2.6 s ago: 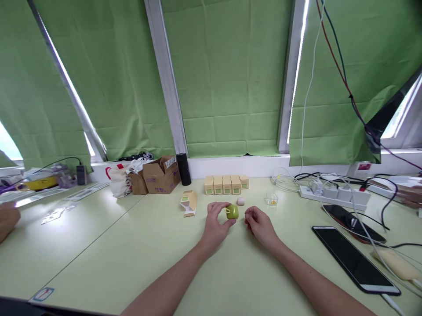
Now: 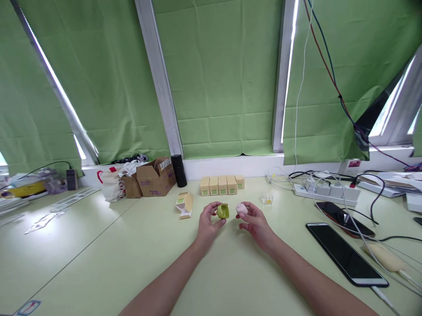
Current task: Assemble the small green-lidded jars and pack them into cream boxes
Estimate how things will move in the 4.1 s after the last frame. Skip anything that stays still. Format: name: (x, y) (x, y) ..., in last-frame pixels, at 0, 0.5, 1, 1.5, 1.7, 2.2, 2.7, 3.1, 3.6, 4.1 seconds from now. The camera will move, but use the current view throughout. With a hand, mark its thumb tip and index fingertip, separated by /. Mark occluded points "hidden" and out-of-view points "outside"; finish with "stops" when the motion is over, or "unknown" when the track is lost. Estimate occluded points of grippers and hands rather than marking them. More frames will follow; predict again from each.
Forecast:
green jar lid with loop: (223, 211) (223, 212) (223, 211) (225, 213) (226, 213) (228, 216) (229, 216) (230, 217) (228, 211) (227, 215)
small white rounded insert: (241, 209) (241, 210) (241, 209) (235, 211) (235, 212) (234, 214) (234, 215) (235, 215) (233, 212) (232, 216)
left hand: (226, 220)/(222, 206) (226, 220)/(222, 206) (225, 220)/(221, 205) (225, 222)/(225, 207) (226, 223)/(226, 208) (228, 225)/(229, 210) (230, 226)/(228, 211) (231, 228)/(228, 213) (230, 217)/(228, 207) (227, 213)/(234, 211)
right hand: (239, 214)/(241, 207) (238, 214)/(241, 209) (237, 209)/(239, 208) (235, 212)/(234, 210) (234, 212)/(233, 212) (233, 213)/(231, 214) (234, 212)/(231, 214) (233, 212)/(230, 216) (237, 209)/(233, 216) (234, 222)/(227, 211)

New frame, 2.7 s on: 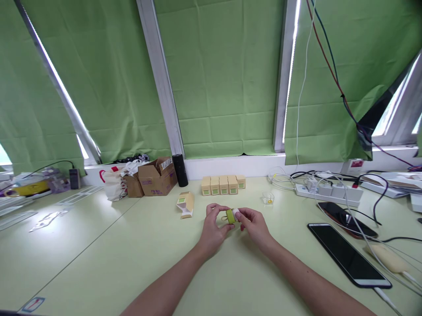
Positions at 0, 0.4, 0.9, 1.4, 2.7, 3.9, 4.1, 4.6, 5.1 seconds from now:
left hand: (231, 226)/(229, 211) (232, 227)/(229, 213) (231, 217)/(229, 206) (228, 212)/(235, 210) (231, 213)/(232, 205) (234, 216)/(234, 206) (234, 216)/(233, 206) (234, 217)/(230, 202) (224, 211)/(222, 202)
right hand: (235, 212)/(232, 213) (234, 212)/(231, 216) (238, 209)/(234, 216) (235, 221)/(228, 210) (236, 219)/(227, 213) (237, 219)/(227, 212) (237, 220)/(227, 212) (237, 220)/(232, 208) (236, 212)/(239, 204)

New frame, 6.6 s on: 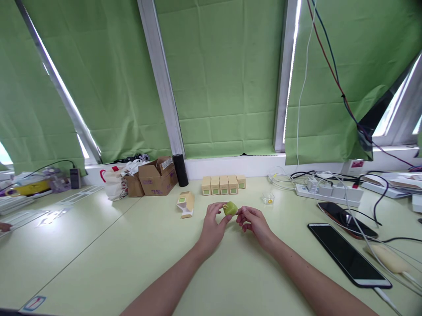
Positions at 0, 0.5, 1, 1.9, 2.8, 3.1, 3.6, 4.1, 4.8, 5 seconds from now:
green jar lid with loop: (230, 209) (223, 204) (223, 204) (221, 202) (222, 204) (224, 204) (227, 207) (229, 208) stops
small clear jar: (268, 199) (267, 201) (266, 202) (242, 207) (235, 215) (235, 213) (234, 214) (233, 215) (230, 218) (231, 218)
left hand: (229, 214)/(228, 205) (223, 205)/(226, 206) (223, 205)/(226, 207) (220, 203)/(223, 205) (223, 204)/(225, 206) (224, 205)/(226, 206) (228, 208)/(228, 209) stops
right hand: (241, 206)/(237, 215) (267, 202)/(265, 193) (269, 207)/(265, 206) (248, 202)/(247, 199) (236, 217)/(236, 206) (235, 217)/(237, 204) (237, 219)/(237, 204) (236, 219)/(237, 204) stops

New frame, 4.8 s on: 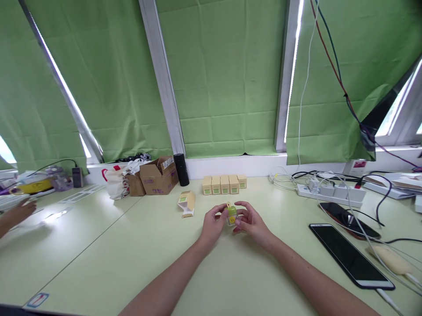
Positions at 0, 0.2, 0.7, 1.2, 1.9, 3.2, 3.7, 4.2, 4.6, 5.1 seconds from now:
green jar lid with loop: (231, 210) (231, 210) (232, 208) (233, 209) (238, 204) (237, 204) (231, 211) (229, 209) (230, 214) (230, 217)
small clear jar: (231, 218) (231, 218) (233, 214) (234, 215) (240, 210) (240, 209) (236, 212) (229, 216) (231, 220) (231, 224)
left hand: (229, 209)/(230, 205) (228, 208)/(229, 205) (232, 214)/(229, 206) (232, 214)/(230, 206) (227, 210)/(227, 203) (231, 213)/(229, 203) (234, 219)/(230, 202) (230, 216)/(227, 204) (231, 221)/(229, 209) (231, 225)/(230, 212)
right hand: (235, 220)/(235, 206) (234, 220)/(236, 206) (236, 216)/(237, 203) (235, 215)/(235, 206) (247, 205)/(241, 198) (240, 209)/(247, 196) (237, 218)/(239, 199) (245, 215)/(246, 196) (249, 214)/(245, 200) (248, 215)/(243, 204)

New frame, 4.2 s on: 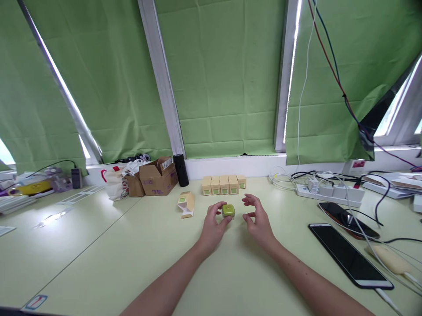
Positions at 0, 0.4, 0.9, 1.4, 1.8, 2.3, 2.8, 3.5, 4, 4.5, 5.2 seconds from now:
small clear jar: (228, 216) (230, 220) (230, 225) stops
open cream box: (186, 205) (186, 205) (186, 205) (186, 205) (187, 201) (193, 197) (226, 194) (237, 205) (228, 212) (227, 214) (218, 199)
left hand: (230, 216)/(226, 204) (230, 222)/(228, 209) (231, 225)/(230, 213) (207, 208)/(206, 198) (192, 205)/(183, 197) (192, 202)/(189, 193) (219, 208)/(219, 196) (223, 215)/(224, 199) (224, 216)/(223, 204) (223, 218)/(222, 209) (221, 210)/(211, 193)
right hand: (245, 215)/(245, 196) (248, 214)/(245, 200) (247, 215)/(242, 204) (246, 215)/(242, 206) (246, 215)/(242, 206) (246, 214)/(241, 206) (236, 212)/(235, 205) (239, 213)/(242, 199) (246, 219)/(234, 202) (245, 214)/(240, 200) (244, 213)/(241, 199)

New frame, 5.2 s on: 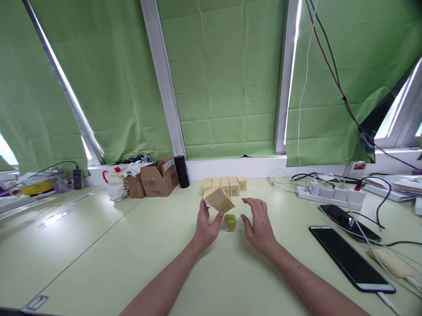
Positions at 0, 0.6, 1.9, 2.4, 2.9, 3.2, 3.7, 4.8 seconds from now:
open cream box: (219, 200) (226, 203) (232, 203) stops
left hand: (221, 211)/(212, 195) (219, 207)/(213, 197) (227, 219)/(225, 203) (226, 215)/(227, 205) (225, 215)/(228, 205) (225, 215)/(228, 205) (228, 217)/(230, 207) (229, 219)/(230, 204)
right hand: (245, 215)/(241, 200) (243, 219)/(234, 205) stops

